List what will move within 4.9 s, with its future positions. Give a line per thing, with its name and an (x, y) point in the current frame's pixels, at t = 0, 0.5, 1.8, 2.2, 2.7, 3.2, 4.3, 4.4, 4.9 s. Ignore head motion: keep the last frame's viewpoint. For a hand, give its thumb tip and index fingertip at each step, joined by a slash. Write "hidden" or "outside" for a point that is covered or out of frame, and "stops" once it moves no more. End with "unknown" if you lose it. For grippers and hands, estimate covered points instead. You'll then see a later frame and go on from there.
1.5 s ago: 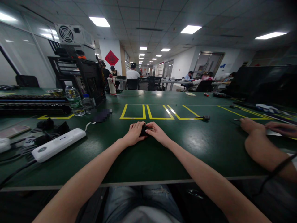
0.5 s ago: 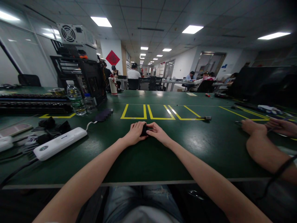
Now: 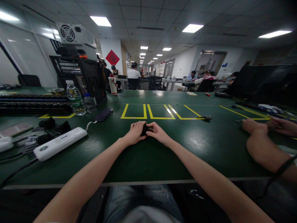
small black cylindrical part: (144, 129) (144, 130) (144, 129) (144, 129) (133, 140) (62, 158) (80, 150) (105, 139) (146, 129)
left hand: (146, 136)/(147, 124) (146, 136)/(147, 124) (146, 134)/(145, 123) (148, 134)/(144, 124) (135, 150)/(139, 133) (74, 159)/(76, 148) (89, 150)/(87, 142) (110, 142)/(109, 134) (149, 136)/(149, 122)
right hand: (148, 133)/(147, 126) (148, 134)/(148, 126) (150, 133)/(149, 125) (150, 131)/(150, 123) (135, 146)/(135, 127) (143, 127)/(143, 122) (153, 127)/(152, 126) (150, 127)/(150, 126) (147, 129)/(147, 126)

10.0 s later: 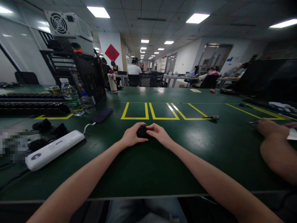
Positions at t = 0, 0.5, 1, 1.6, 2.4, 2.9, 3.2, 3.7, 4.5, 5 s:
right hand: (148, 132)/(147, 129) (149, 133)/(148, 129) (148, 138)/(147, 130) (148, 135)/(147, 129) (148, 133)/(147, 128) (148, 133)/(147, 129) (148, 137)/(147, 129) (148, 136)/(147, 129) (148, 135)/(147, 130) (148, 138)/(147, 131)

